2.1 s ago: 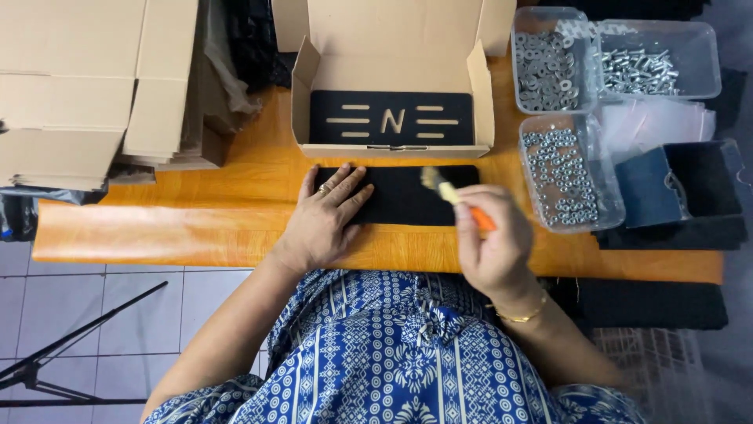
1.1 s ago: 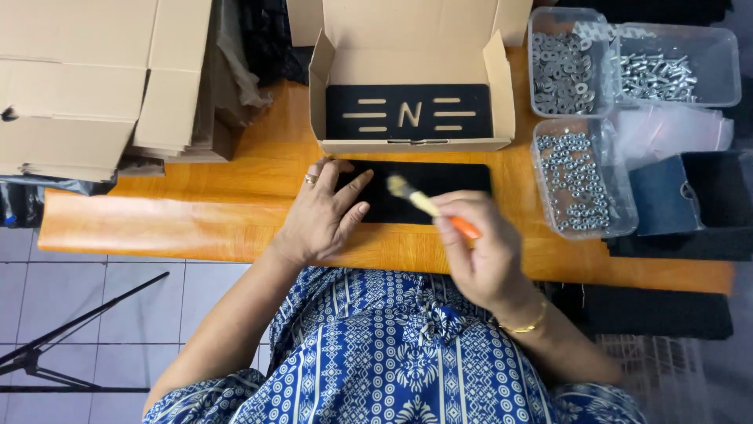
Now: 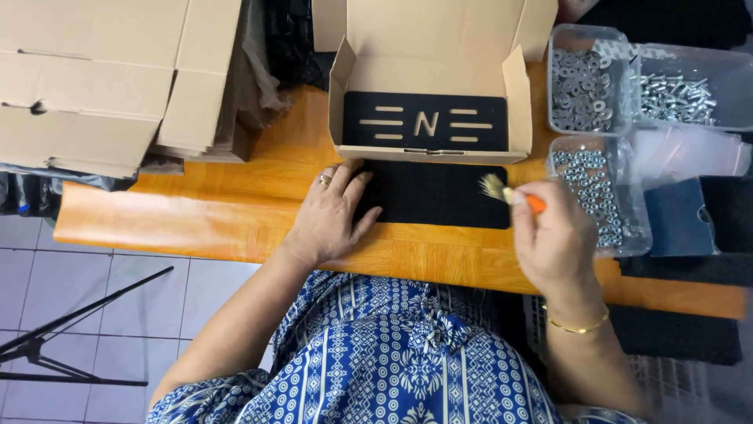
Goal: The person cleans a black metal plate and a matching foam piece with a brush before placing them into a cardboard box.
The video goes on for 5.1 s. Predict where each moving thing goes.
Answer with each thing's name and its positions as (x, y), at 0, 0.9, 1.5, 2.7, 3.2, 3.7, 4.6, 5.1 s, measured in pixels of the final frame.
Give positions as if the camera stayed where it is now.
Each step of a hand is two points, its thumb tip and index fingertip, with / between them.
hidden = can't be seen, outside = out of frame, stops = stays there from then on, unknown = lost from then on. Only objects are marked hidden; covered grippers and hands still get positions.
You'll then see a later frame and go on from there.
black foam sheet: (428, 194) (432, 206) (417, 193) (418, 197) (416, 198) (415, 194) (407, 197) (416, 188)
paintbrush with orange-tipped handle: (511, 196) (670, 247) (512, 196) (408, 182) (418, 178) (435, 191) (392, 173) (365, 193)
left hand: (380, 211)/(369, 174) (385, 196)/(385, 206) (362, 181)/(362, 170) (353, 202)/(346, 186) (349, 186)/(344, 186) (350, 171)/(338, 180) (335, 161)/(343, 171) (334, 161)/(342, 172)
right hand: (518, 194)/(521, 192) (735, 264)/(710, 253) (524, 194)/(529, 190) (418, 186)/(419, 181) (431, 181)/(431, 179) (447, 199)/(444, 197) (398, 186)/(395, 181) (365, 215)/(364, 209)

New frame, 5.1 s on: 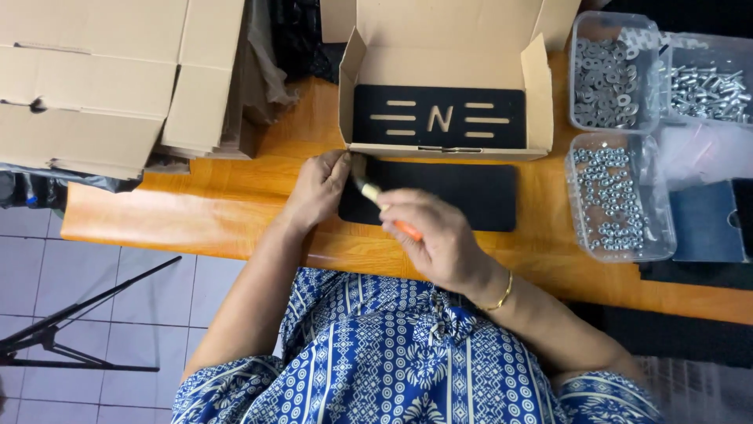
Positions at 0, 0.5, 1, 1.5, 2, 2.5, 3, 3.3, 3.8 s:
black foam sheet: (429, 188) (427, 204) (429, 193) (428, 188) (429, 189) (431, 189) (432, 190) (422, 192) (426, 188)
paintbrush with orange-tipped handle: (381, 200) (379, 247) (455, 213) (424, 228) (451, 222) (434, 207) (571, 203) (432, 188) (438, 234)
left hand: (345, 159)/(353, 170) (345, 158)/(350, 171) (348, 161)/(349, 165) (372, 175)/(346, 155) (367, 172)/(349, 157) (353, 157)/(356, 162) (351, 159)/(348, 177) (356, 165)/(349, 169) (354, 163)/(350, 168)
right hand: (381, 223)/(380, 217) (386, 250)/(382, 249) (465, 215)/(464, 211) (429, 244)/(429, 236) (454, 231)/(451, 226) (441, 217)/(440, 210) (596, 197)/(595, 196) (447, 195)/(443, 193) (445, 241)/(443, 238)

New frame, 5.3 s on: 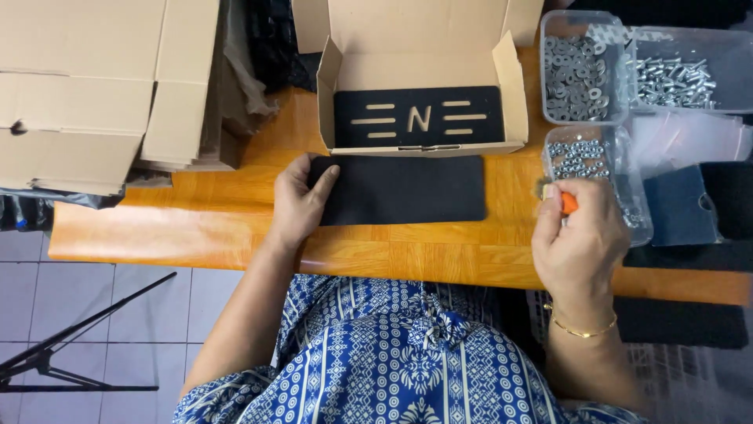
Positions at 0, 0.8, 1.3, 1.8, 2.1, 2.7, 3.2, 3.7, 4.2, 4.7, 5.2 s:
black foam sheet: (398, 190) (463, 187) (423, 210) (417, 218) (416, 214) (418, 214) (415, 214) (413, 215) (411, 210) (413, 193) (432, 195)
paintbrush with orange-tipped handle: (555, 196) (617, 231) (477, 222) (508, 206) (500, 207) (545, 210) (583, 227) (615, 207) stops
left hand: (336, 168)/(328, 174) (388, 203)/(386, 200) (370, 261)/(382, 244) (352, 256)/(362, 247) (351, 254)/(362, 248) (338, 249)/(353, 247) (331, 248)/(349, 245) (332, 249)/(349, 245) (342, 234)/(352, 227) (351, 207)/(350, 195) (340, 199)/(349, 192)
right hand: (557, 188)/(560, 190) (639, 219)/(640, 220) (485, 231)/(484, 229) (510, 212)/(509, 211) (513, 200)/(516, 197) (558, 192)/(562, 195) (596, 228)/(597, 219) (626, 232)/(635, 222) (474, 226)/(471, 211) (477, 210)/(480, 206) (518, 212)/(514, 210)

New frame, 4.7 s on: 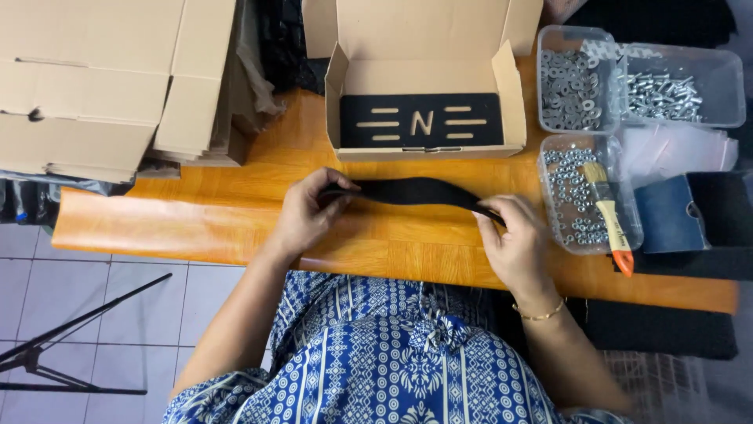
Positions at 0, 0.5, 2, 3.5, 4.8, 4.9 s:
black foam sheet: (414, 191) (434, 191) (422, 121) (415, 127) (416, 124) (410, 123)
left hand: (354, 203)/(354, 191) (344, 193)/(354, 186) (353, 128)/(359, 108) (373, 116)/(374, 97) (424, 131)/(422, 116) (440, 131)/(428, 116)
right hand: (476, 209)/(479, 205) (515, 210)/(512, 207) (499, 141)/(489, 127) (481, 145)/(484, 138) (429, 133)/(432, 126) (436, 142)/(430, 128)

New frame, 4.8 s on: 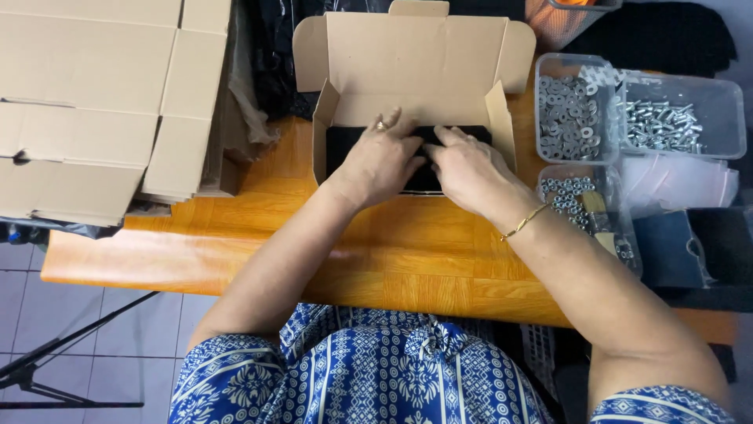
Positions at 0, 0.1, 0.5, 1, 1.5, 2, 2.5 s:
left hand: (422, 162)/(420, 147) (438, 165)/(427, 146) (424, 171)/(391, 144) (438, 187)/(383, 142) (376, 201)/(383, 177) (373, 204)/(380, 179) (369, 207)/(350, 184)
right hand: (427, 164)/(431, 155) (435, 170)/(428, 155) (432, 182)/(425, 153) (429, 180)/(429, 153) (449, 178)/(456, 167) (407, 217)/(419, 204) (453, 209)/(464, 202)

